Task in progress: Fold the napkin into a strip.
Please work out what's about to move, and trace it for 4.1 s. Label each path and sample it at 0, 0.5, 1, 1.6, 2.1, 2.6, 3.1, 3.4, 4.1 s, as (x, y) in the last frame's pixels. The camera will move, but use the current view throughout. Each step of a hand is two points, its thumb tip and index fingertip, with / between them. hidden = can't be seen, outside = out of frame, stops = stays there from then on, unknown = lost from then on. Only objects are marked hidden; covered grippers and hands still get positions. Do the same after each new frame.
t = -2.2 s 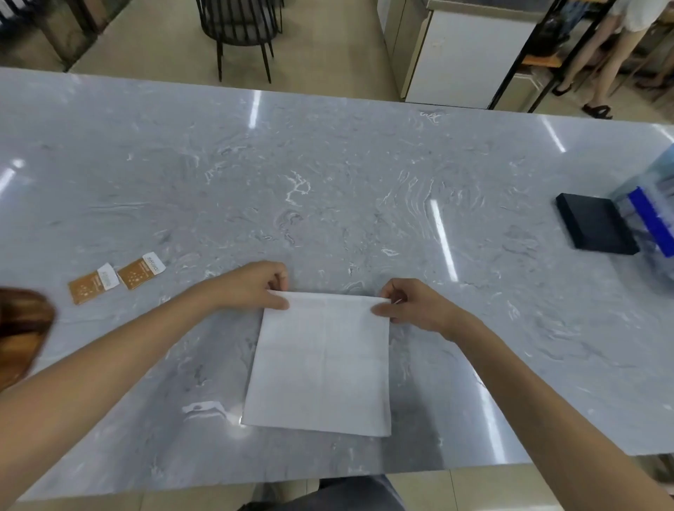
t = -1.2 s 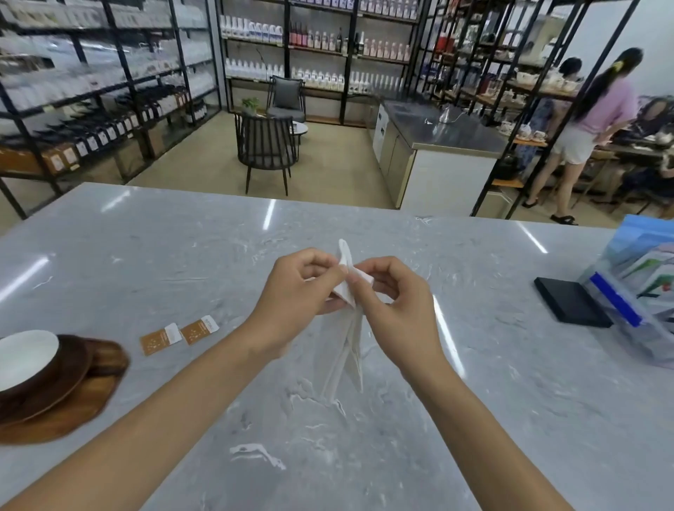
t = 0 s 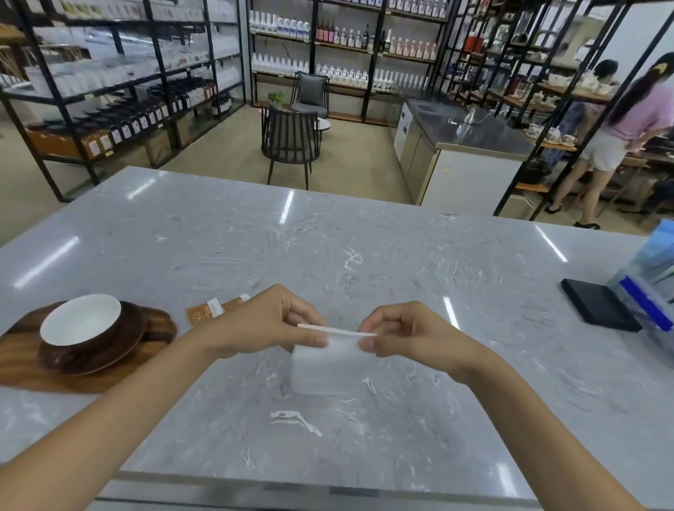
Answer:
white napkin: (332, 363) (326, 395) (327, 381) stops
left hand: (327, 338)/(332, 332) (321, 339)/(323, 333) (314, 357)/(312, 339) (304, 445)/(311, 427) (313, 404)/(318, 396) (323, 373)/(316, 343) (322, 409)/(316, 372) (328, 353)/(324, 326) (318, 354)/(319, 333)
right hand: (361, 340)/(358, 335) (350, 341)/(348, 343) (355, 360)/(357, 353) (347, 441)/(342, 431) (348, 401)/(343, 389) (335, 369)/(342, 341) (333, 404)/(339, 371) (339, 349)/(342, 326) (346, 349)/(341, 338)

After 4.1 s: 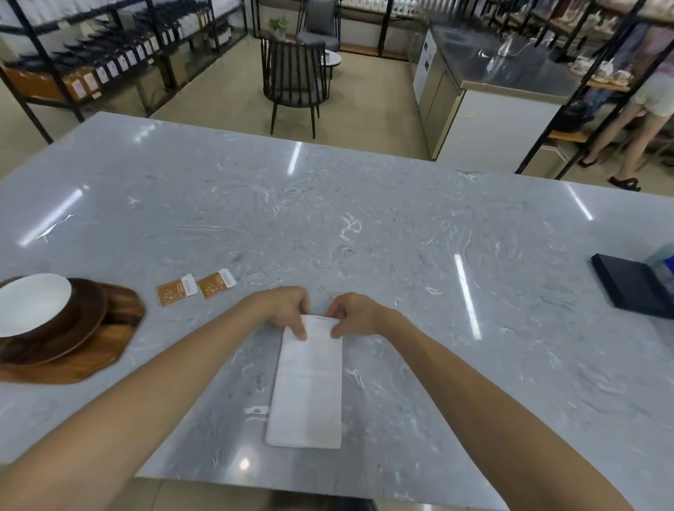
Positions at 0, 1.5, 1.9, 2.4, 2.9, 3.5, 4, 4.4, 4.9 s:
white napkin: (307, 379) (304, 393) (308, 388) (308, 388) (314, 390) (308, 398) (304, 412) (300, 421) (318, 429)
left hand: (303, 340)/(306, 315) (284, 422)/(291, 409) (305, 395)/(302, 352) (306, 395)/(302, 351) (296, 392)/(305, 347) (276, 393)/(283, 380) (288, 432)/(297, 389) (276, 439)/(290, 394) (314, 451)/(347, 401)
right hand: (334, 335)/(330, 320) (325, 429)/(325, 417) (317, 387)/(321, 353) (319, 387)/(325, 350) (322, 393)/(327, 347) (331, 398)/(329, 377) (325, 434)/(325, 401) (326, 443)/(328, 405) (343, 426)/(352, 399)

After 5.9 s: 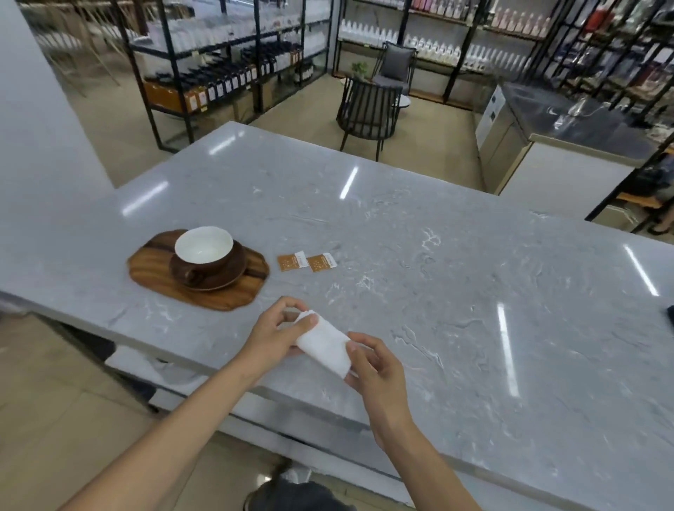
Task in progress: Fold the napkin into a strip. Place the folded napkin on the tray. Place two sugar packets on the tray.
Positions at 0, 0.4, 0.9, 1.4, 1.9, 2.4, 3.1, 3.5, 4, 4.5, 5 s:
white napkin: (325, 342) (215, 326) (128, 295) (133, 260) (157, 258) (162, 254) stops
brown and white sugar packet: (293, 260) (293, 260) (293, 260) (293, 260) (293, 260) (293, 260) (293, 260) (293, 260) (287, 255) (285, 250) (287, 217)
left hand: (315, 317)/(309, 312) (196, 308)/(201, 294) (115, 274)/(122, 273) (137, 242)/(147, 234) (169, 240)/(178, 237) (175, 238)/(186, 233) (205, 205)/(217, 203) (266, 228)/(275, 226) (278, 246)/(287, 240) (284, 239)/(286, 240) (288, 211)/(295, 210)
right hand: (351, 345)/(348, 339) (243, 321)/(238, 315) (154, 294)/(158, 287) (142, 269)/(141, 265) (135, 269)/(162, 269) (141, 265)/(158, 268) (224, 242)/(228, 245) (292, 247)/(292, 270) (284, 250)/(297, 253) (287, 245)/(289, 245) (297, 213)/(296, 210)

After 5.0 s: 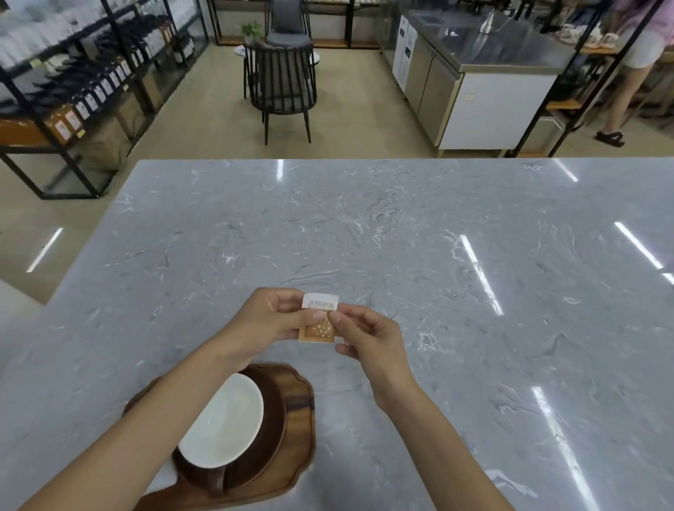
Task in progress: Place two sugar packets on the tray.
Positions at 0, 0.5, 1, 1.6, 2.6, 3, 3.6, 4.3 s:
brown and white sugar packet: (318, 318) (287, 319) (303, 337) (330, 371) (310, 491) (309, 450) (301, 438) (298, 438)
brown and white sugar packet: (364, 335) (362, 337) (357, 342) (352, 366) (329, 481) (319, 440) (306, 425) (299, 427)
left hand: (321, 315)/(326, 304) (289, 316)/(291, 309) (308, 330)/(310, 322) (341, 378)/(344, 353) outside/(286, 498) (305, 487)/(298, 468) (303, 482)/(290, 450) (312, 487)/(298, 457)
right hand: (335, 313)/(331, 307) (353, 346)/(376, 333) (366, 338)/(361, 335) (361, 361)/(366, 336) (335, 489)/(333, 467) (325, 442)/(323, 426) (315, 419)/(311, 408) (310, 420)/(299, 402)

